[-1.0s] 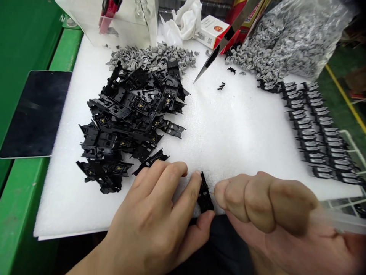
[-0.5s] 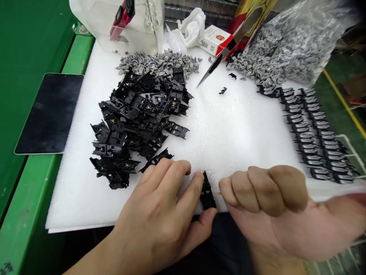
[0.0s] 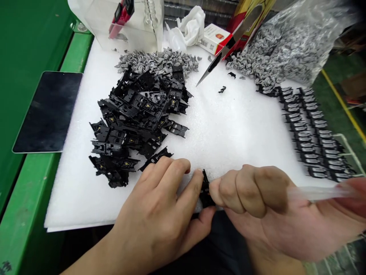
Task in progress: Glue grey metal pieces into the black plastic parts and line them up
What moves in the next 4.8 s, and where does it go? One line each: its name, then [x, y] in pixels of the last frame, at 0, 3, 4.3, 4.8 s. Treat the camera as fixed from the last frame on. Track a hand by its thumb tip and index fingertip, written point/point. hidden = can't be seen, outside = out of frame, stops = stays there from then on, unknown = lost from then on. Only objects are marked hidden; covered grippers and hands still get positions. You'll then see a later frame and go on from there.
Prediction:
clear syringe with orange tip: [283, 194] outside [234, 99] [234, 99]
small grey metal piece: hidden hidden [234, 57] [215, 163]
left hand: [205, 203]/[203, 175] [204, 203]/[203, 175] [198, 205]/[198, 178] [201, 202]/[201, 175]

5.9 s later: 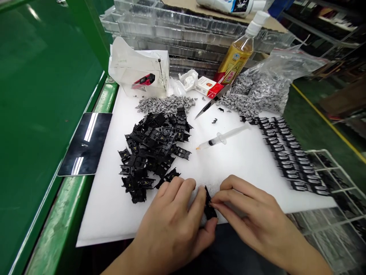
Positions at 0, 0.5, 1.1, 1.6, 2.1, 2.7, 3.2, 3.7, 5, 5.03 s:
black plastic part: [209, 205] [209, 204] [207, 203] [207, 204] [209, 205] [209, 205] [208, 204] [208, 204] [209, 194] [210, 194]
small grey metal piece: hidden hidden hidden [234, 103] [220, 184] [219, 186] [208, 204] [207, 203] hidden hidden
left hand: [211, 216]/[207, 193] [211, 216]/[206, 194] [205, 213]/[207, 190] [203, 211]/[205, 189] [208, 214]/[208, 191] [210, 215]/[207, 192] [209, 217]/[207, 194] [208, 217]/[207, 194] [199, 207]/[211, 199] [199, 207]/[211, 199]
right hand: [221, 203]/[213, 208] [220, 203]/[214, 212] [254, 127]/[251, 130] [242, 109]/[234, 112] [228, 184]/[221, 185] [228, 185]/[222, 189] [217, 209]/[208, 216] [217, 205]/[214, 219] [224, 200]/[214, 189] [224, 200]/[216, 188]

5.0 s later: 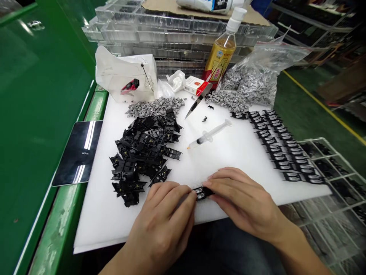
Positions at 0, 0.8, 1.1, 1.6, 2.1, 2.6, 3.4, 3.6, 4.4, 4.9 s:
clear syringe with orange tip: [209, 135] [209, 135] [209, 135] [209, 135] [209, 135] [209, 135] [209, 135] [209, 135] [209, 135] [282, 162]
black plastic part: [201, 192] [200, 194] [199, 194] [200, 194] [203, 190] [202, 190] [242, 122] [240, 125] stops
black plastic part: [172, 154] [172, 154] [172, 154] [172, 154] [172, 154] [172, 154] [172, 154] [172, 154] [189, 186] [195, 206]
left hand: [190, 206]/[201, 197] [186, 205]/[201, 199] [184, 205]/[200, 200] [184, 205]/[201, 198] [181, 204]/[198, 193] [182, 201]/[198, 193] [191, 208]/[201, 209] [191, 210]/[200, 211] [189, 209]/[193, 194] [204, 218]/[199, 195]
right hand: [216, 197]/[205, 186] [216, 199]/[204, 193] [217, 199]/[202, 196] [216, 198]/[204, 192] [214, 192]/[207, 183] [214, 191]/[206, 184] [250, 121]/[244, 123] [254, 122]/[248, 119] [204, 197]/[202, 184] [241, 163]/[239, 161]

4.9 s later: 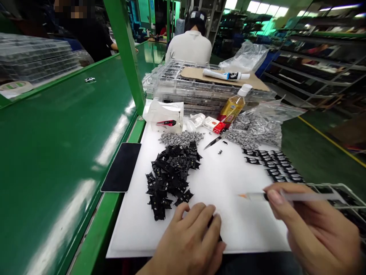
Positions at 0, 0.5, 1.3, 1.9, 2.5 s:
clear syringe with orange tip: [289, 196] [299, 217] [271, 224] [271, 226] [275, 231]
right hand: [257, 193]/[255, 191] [276, 210]/[272, 213] [297, 217]/[274, 237] [299, 220]/[275, 238] [313, 223]/[276, 243]

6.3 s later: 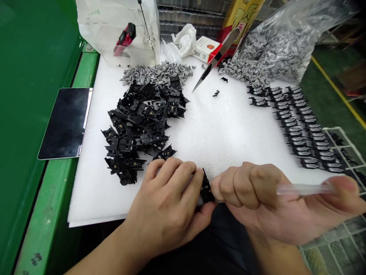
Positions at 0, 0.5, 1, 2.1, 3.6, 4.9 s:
clear syringe with orange tip: [277, 189] [278, 193] [280, 194] [316, 185] hidden [255, 77]
black plastic part: [206, 188] [206, 188] [206, 187] [204, 189] [199, 193] [204, 190]
left hand: [211, 200]/[204, 175] [210, 200]/[203, 175] [212, 199]/[204, 174] [209, 199]/[205, 175] [216, 198]/[193, 180] [208, 201]/[205, 175]
right hand: [349, 186]/[266, 203] [351, 176]/[285, 213] outside/[283, 210] unknown

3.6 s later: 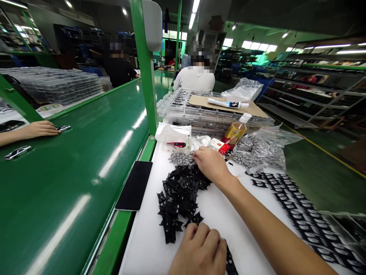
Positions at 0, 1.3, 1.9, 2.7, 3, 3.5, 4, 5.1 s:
black plastic part: [230, 261] [233, 259] [233, 259] [234, 259] [234, 259] [234, 254] [234, 255] [234, 259]
small grey metal piece: hidden [236, 220] [236, 243] [235, 257] hidden hidden hidden hidden
small grey metal piece: hidden hidden hidden hidden hidden [256, 166] [265, 170] [241, 229]
left hand: [245, 268]/[223, 247] [239, 272]/[232, 243] [240, 273]/[232, 244] [239, 270]/[233, 245] [239, 272]/[233, 244] [234, 261]/[233, 240] [237, 262]/[233, 239] [238, 271]/[232, 243]
right hand: [190, 158]/[192, 156] [239, 218]/[236, 221] [243, 243]/[237, 247] [244, 259]/[241, 268] [250, 254]/[248, 261] [254, 164]/[258, 162] [265, 174]/[262, 177] [246, 229]/[243, 231]

